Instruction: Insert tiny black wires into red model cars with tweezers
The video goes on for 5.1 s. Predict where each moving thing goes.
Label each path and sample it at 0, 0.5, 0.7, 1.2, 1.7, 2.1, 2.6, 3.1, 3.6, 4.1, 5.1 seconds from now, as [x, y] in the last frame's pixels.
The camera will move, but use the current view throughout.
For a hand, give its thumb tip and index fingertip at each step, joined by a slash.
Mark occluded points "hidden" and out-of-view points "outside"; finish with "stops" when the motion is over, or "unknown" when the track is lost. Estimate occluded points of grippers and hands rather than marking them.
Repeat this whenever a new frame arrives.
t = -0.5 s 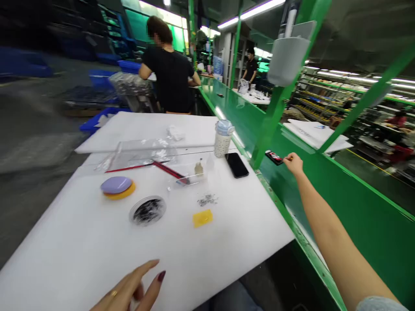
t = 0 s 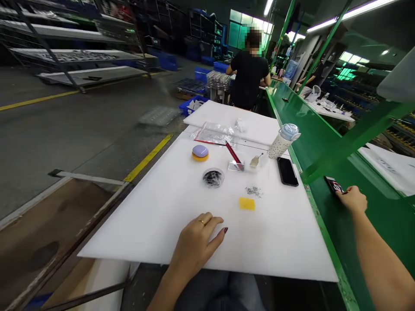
black tweezers with yellow band: hidden [307, 289] [253, 275] [268, 164] [285, 230] [274, 232] [303, 194] [282, 165] [277, 180] [276, 187] [276, 206]
red and white model car on black base: [335, 186] [267, 241] [234, 245] [235, 241] [234, 238] [236, 238] [236, 240] [236, 240] [237, 238] stops
thin glue applicator needle: [261, 155] [261, 155] [261, 155] [258, 157] [254, 232] [251, 236] [256, 188] [259, 156] stops
left hand: [220, 226]/[222, 225] [232, 288]/[226, 213] [228, 291]/[229, 217] [232, 294]/[232, 219] [231, 290]/[232, 217] [232, 288]/[232, 217] [228, 298]/[232, 219] [233, 300]/[236, 225] [226, 275]/[235, 218] [226, 239]/[235, 219] [239, 272]/[234, 220]
right hand: [334, 194]/[347, 193] [284, 259]/[302, 269] [236, 267]/[245, 277] [258, 156]/[259, 159] [265, 212]/[275, 229] [258, 215]/[269, 233] [288, 175]/[289, 187] [271, 151]/[266, 156] [262, 180]/[266, 187] [260, 187]/[268, 192] [255, 206]/[264, 209]

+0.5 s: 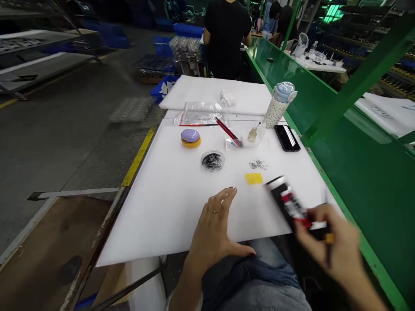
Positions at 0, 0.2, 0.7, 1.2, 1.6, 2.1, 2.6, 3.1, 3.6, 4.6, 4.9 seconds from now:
black tweezers with yellow band: [329, 235] [276, 235] [269, 132] [300, 191] [289, 196] [316, 152] [286, 127] [281, 146] [281, 153] [285, 171] [283, 173]
red and white model car on black base: [290, 206] [254, 217] [253, 212] [250, 210] [252, 209] [253, 211] [253, 211] [254, 210] stops
thin glue applicator needle: [258, 125] [258, 125] [256, 126] [269, 200] [266, 204] [261, 159] [257, 125] stops
left hand: [259, 250]/[236, 190] [255, 253]/[240, 192] [259, 254]/[243, 194] [257, 250]/[243, 192] [257, 249]/[243, 192] [256, 257]/[243, 193] [261, 258]/[248, 198] [251, 242]/[247, 192] [242, 213]/[246, 193] [263, 237]/[246, 194] [265, 239]/[247, 193]
right hand: [301, 216]/[321, 220] [258, 233]/[269, 239] [255, 125]/[258, 128] [277, 179]/[289, 192] [269, 184]/[283, 197] [297, 135]/[298, 148] [272, 112]/[266, 122] [265, 149]/[270, 156] [264, 157]/[273, 160] [264, 176]/[273, 177] [263, 176]/[271, 177]

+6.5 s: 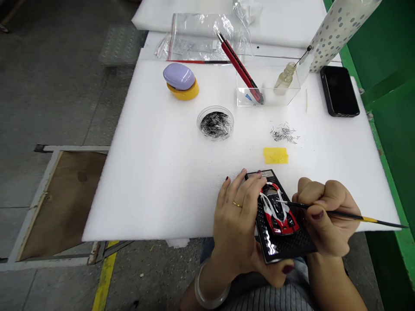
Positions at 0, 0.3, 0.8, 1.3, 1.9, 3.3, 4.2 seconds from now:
black tweezers with yellow band: [344, 216] [343, 216] [345, 216] [345, 216] [376, 239] [376, 217] [377, 212]
red and white model car on black base: [279, 214] [279, 214] [279, 214] [279, 214] [306, 211] [325, 214] [315, 209]
left hand: [277, 228]/[266, 180] [270, 217]/[265, 180] [297, 251]/[266, 181] [276, 223]/[265, 181] [328, 231]/[294, 191] [319, 217]/[318, 200] [301, 216]/[292, 190]
right hand: [308, 206]/[318, 215] [309, 207]/[318, 214] [308, 207]/[318, 215] [309, 208]/[318, 215] [331, 224]/[333, 212] [340, 216]/[349, 203] [343, 212]/[347, 196]

